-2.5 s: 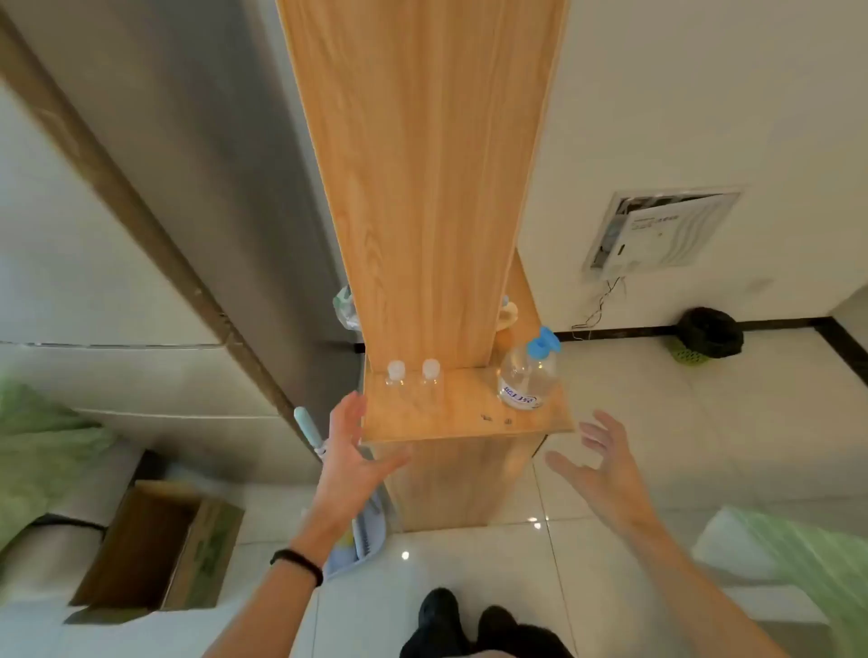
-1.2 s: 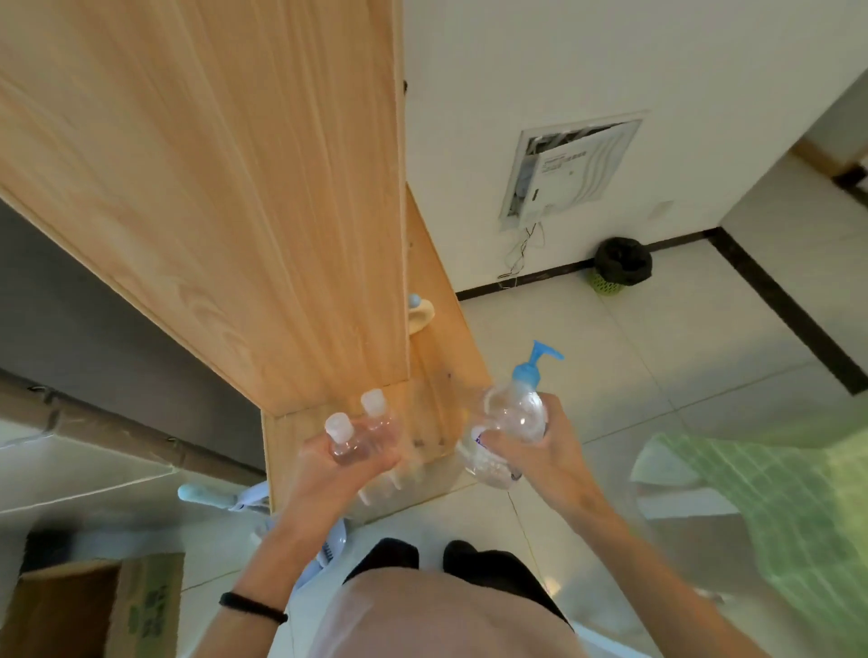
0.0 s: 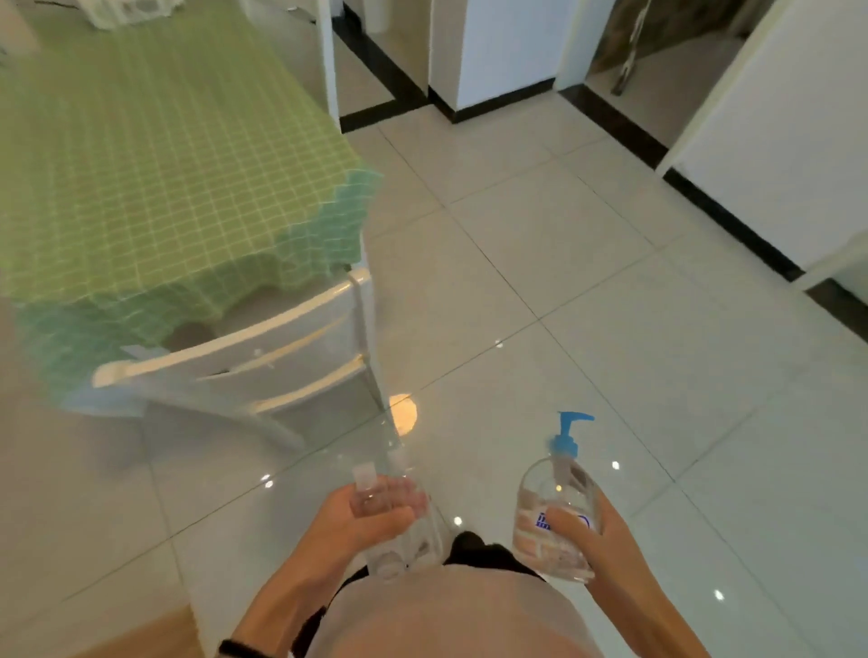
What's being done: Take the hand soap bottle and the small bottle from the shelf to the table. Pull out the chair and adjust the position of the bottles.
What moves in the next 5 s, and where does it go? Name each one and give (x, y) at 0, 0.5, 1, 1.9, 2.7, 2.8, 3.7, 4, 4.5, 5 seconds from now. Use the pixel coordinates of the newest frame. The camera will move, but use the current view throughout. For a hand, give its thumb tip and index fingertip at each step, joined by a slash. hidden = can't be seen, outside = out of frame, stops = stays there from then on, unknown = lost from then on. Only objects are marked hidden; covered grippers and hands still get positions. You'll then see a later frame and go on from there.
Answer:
hand soap bottle with blue pump: (557, 513) (619, 391) (600, 230) (480, 52) outside outside (181, 43) (187, 47) stops
small clear plastic bottle: (377, 522) (459, 372) (477, 205) (401, 66) (271, 37) (251, 40) (192, 72) (192, 80) (199, 81) (200, 71)
small clear plastic bottle: (414, 516) (489, 372) (501, 198) (413, 54) (272, 22) (249, 25) (188, 58) stops
small translucent white bottle cap: hidden hidden (495, 167) (393, 36) (249, 12) (231, 17) (183, 54) (183, 61) (193, 63) (182, 42)
small translucent white bottle cap: (365, 475) (450, 342) (472, 176) (384, 48) (249, 27) (234, 32) (186, 68) (185, 75) (194, 75) (188, 50)
left hand: (408, 524)/(412, 494) (494, 372)/(489, 361) (507, 199)/(501, 204) (413, 52)/(408, 57) (274, 25)/(264, 26) (260, 29)/(246, 30) (200, 63)/(182, 63) (202, 71)/(183, 70) (210, 70)/(187, 70) (211, 47)/(178, 54)
right hand: (546, 518)/(550, 462) (608, 387)/(616, 367) (585, 222)/(597, 212) (469, 48)/(470, 48) outside outside/(251, 3) (197, 48)/(166, 37) (203, 52)/(172, 41) (205, 45)/(175, 34) outside

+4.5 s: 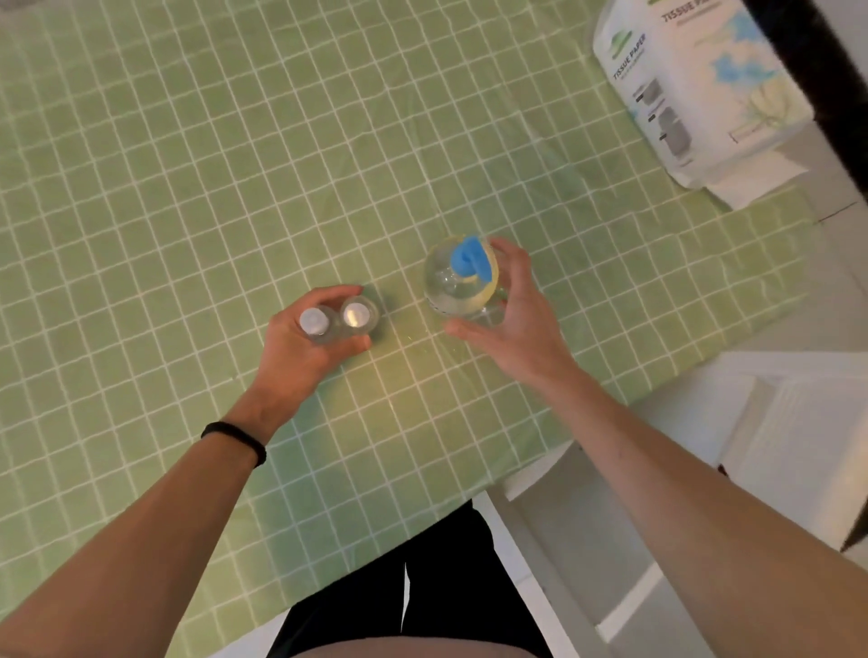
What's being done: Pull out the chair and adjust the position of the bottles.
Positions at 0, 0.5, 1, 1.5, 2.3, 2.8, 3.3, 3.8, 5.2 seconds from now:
hand soap bottle with blue pump: (461, 275) (458, 280) (458, 280) (458, 280) (458, 280) (458, 280) (458, 280) (458, 280) (577, 222)
small clear plastic bottle: (320, 327) (327, 334) (327, 334) (327, 334) (327, 334) (327, 334) (327, 334) (327, 334) (427, 284)
small clear plastic bottle: (361, 317) (363, 312) (363, 312) (363, 312) (363, 312) (363, 312) (363, 312) (363, 312) (474, 274)
white wooden chair: (692, 502) (692, 502) (692, 502) (646, 512) outside outside (626, 620) (626, 620) hidden
small translucent white bottle cap: (357, 313) (349, 301) (349, 301) (349, 301) (349, 301) (349, 301) (349, 301) (349, 301) (477, 250)
small translucent white bottle cap: (315, 322) (309, 326) (309, 326) (309, 326) (309, 326) (309, 326) (309, 326) (309, 326) (430, 262)
left hand: (368, 346)/(356, 294) (335, 384)/(302, 298) (581, 617)/(568, 647) (624, 637)/outside outside unknown
right hand: (443, 327)/(487, 244) (536, 358)/(572, 305) outside (754, 504)/(735, 495) outside outside outside (641, 455)/(651, 414) (561, 265)/(564, 180)

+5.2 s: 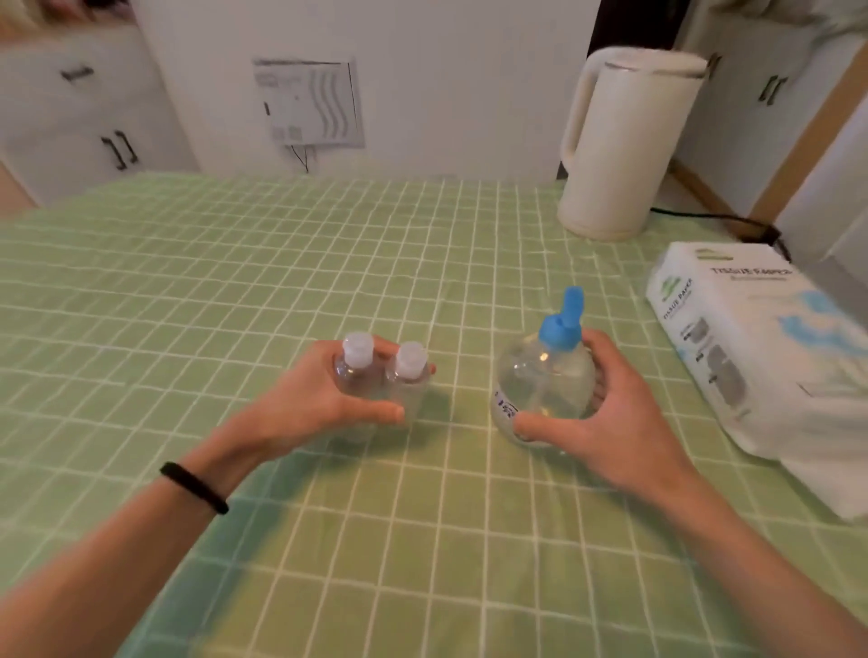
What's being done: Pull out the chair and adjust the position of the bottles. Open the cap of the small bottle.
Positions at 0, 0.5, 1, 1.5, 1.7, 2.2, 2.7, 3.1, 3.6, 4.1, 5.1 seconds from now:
hand soap bottle with blue pump: (544, 384) (548, 379) (530, 351) (526, 343) stops
small clear plastic bottle: (358, 391) (379, 386) (393, 365) (396, 366) (395, 372) (405, 387) (403, 389) (405, 390) (402, 391) (354, 359) (220, 291)
small clear plastic bottle: (406, 396) (430, 386) (433, 367) (432, 367) (434, 375) (441, 394) (441, 396) (445, 396) (445, 395) (395, 354) (327, 318)
small translucent white bottle cap: (411, 358) (436, 345) (436, 325) (435, 326) (437, 337) (442, 348) (440, 353) (444, 353) (458, 335) (521, 353) (612, 378)
small translucent white bottle cap: (358, 347) (383, 345) (388, 325) (391, 325) (392, 333) (402, 345) (400, 349) (402, 349) (400, 350) (348, 315) (192, 258)
left hand: (398, 422)/(412, 369) (427, 414)/(433, 364) (431, 394)/(440, 346) (432, 401)/(441, 351) (435, 409)/(442, 362) (448, 416)/(458, 367) (447, 422)/(452, 374) (447, 422)/(450, 377) (445, 423)/(452, 377) (401, 383)/(395, 330) (286, 277)/(254, 240)
right hand: (510, 434)/(544, 336) (518, 424)/(554, 335) (511, 399)/(539, 335) (553, 373)/(561, 387) (432, 356)/(450, 325) (422, 350)/(429, 346) (450, 351)/(452, 305) (462, 347)/(455, 313) (449, 351)/(449, 319) (625, 349)/(622, 337) (649, 320)/(644, 293)

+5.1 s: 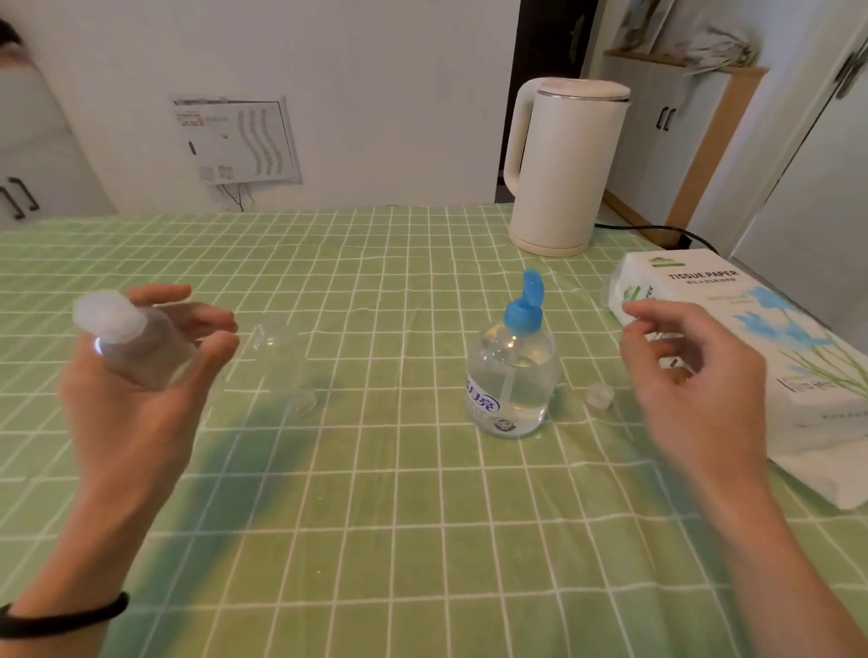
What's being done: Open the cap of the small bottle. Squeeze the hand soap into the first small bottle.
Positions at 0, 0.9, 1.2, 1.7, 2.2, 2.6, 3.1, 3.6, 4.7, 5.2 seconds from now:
hand soap bottle with blue pump: (513, 376) (513, 376) (513, 376) (513, 376) (513, 376) (513, 376) (513, 376) (513, 376) (513, 400) (516, 407)
small clear plastic bottle: (149, 351) (419, 457) (414, 447) (417, 451) (420, 444) (412, 425) (412, 422) (412, 423) (403, 431) (415, 389)
small translucent white bottle cap: (108, 315) (466, 438) (463, 420) (469, 422) (521, 379) (625, 396) (618, 409) (619, 418) hidden hidden
left hand: (235, 326)/(191, 286) (456, 483)/(437, 440) (446, 466)/(436, 439) (445, 468)/(432, 441) (441, 455)/(433, 431) (424, 446)/(425, 403) (421, 444)/(425, 402) (423, 443)/(424, 402) (419, 451)/(405, 399) (450, 401)/(434, 351)
right hand: (632, 333)/(624, 306) (461, 425)/(472, 445) (457, 429)/(456, 407) (464, 440)/(459, 381) (511, 395)/(506, 369) (609, 397)/(613, 388) (604, 418)/(620, 406) (594, 433)/(618, 414) (453, 405)/(540, 349) (562, 247)/(473, 311)

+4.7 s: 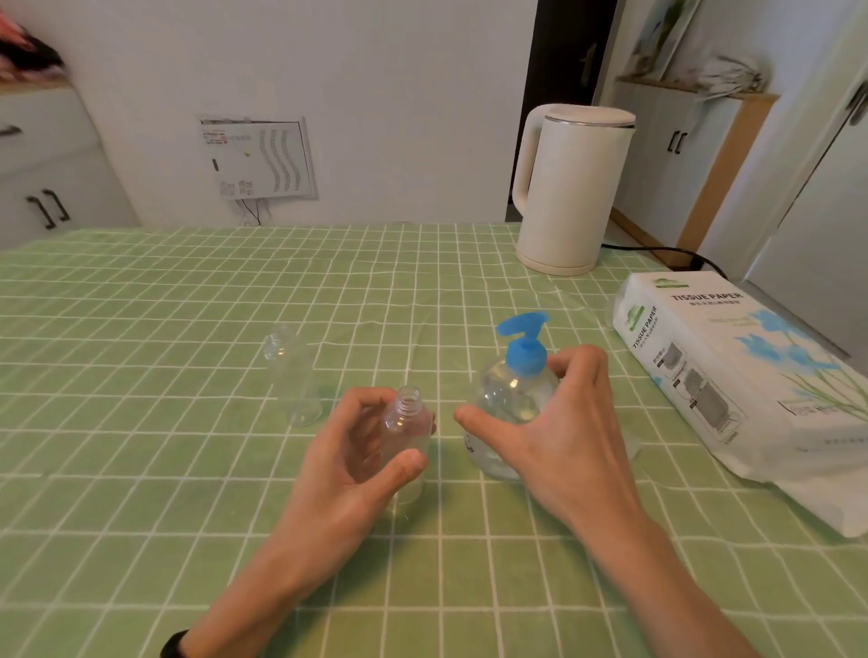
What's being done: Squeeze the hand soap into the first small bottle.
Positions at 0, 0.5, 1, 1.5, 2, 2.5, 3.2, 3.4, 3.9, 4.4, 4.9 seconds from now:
small clear plastic bottle: (404, 441) (417, 399) (442, 362) (439, 361) (439, 364) (449, 365) (437, 360) (442, 369) (437, 372) stops
left hand: (419, 461)/(407, 410) (449, 412)/(436, 364) (464, 375)/(463, 324) (459, 378)/(459, 325) (459, 386)/(459, 317) (449, 396)/(448, 339) (442, 385)/(438, 314) (444, 394)/(439, 333) (451, 400)/(440, 336) (446, 400)/(435, 336) (444, 398)/(431, 332)
right hand: (453, 417)/(541, 365) (560, 267)/(475, 326) (525, 299)/(479, 372) (529, 295)/(495, 381) (544, 297)/(507, 386) (548, 307)/(505, 385) (551, 310)/(503, 380) (551, 308)/(508, 381) (535, 317)/(510, 385) stops

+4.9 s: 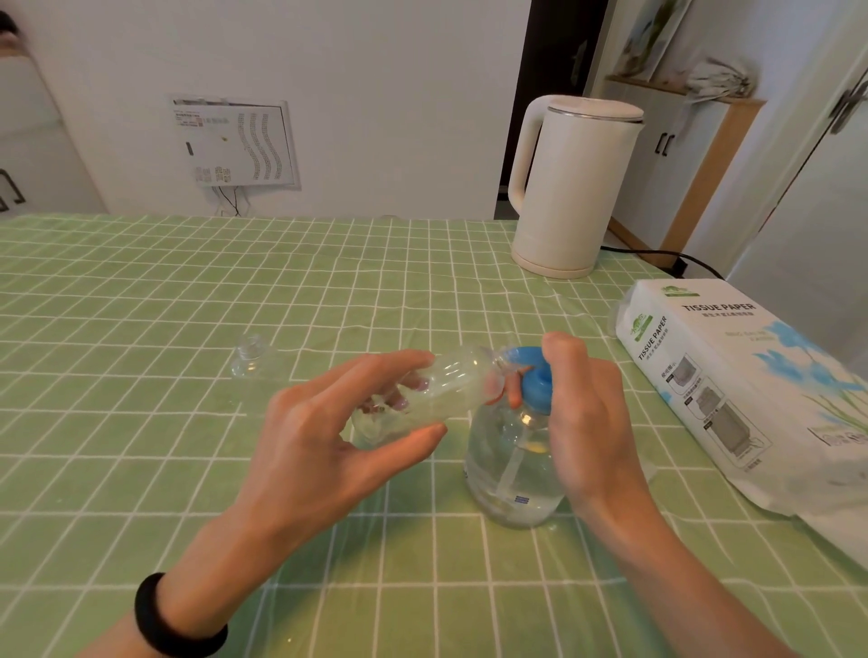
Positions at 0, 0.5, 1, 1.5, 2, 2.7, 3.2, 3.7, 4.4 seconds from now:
right hand: (547, 336)/(521, 414) (551, 335)/(518, 412) (561, 330)/(516, 409) (559, 329)/(516, 409) (564, 325)/(513, 409) (554, 335)/(519, 412) (557, 330)/(515, 410) (564, 328)/(514, 409) (556, 343)/(517, 411)

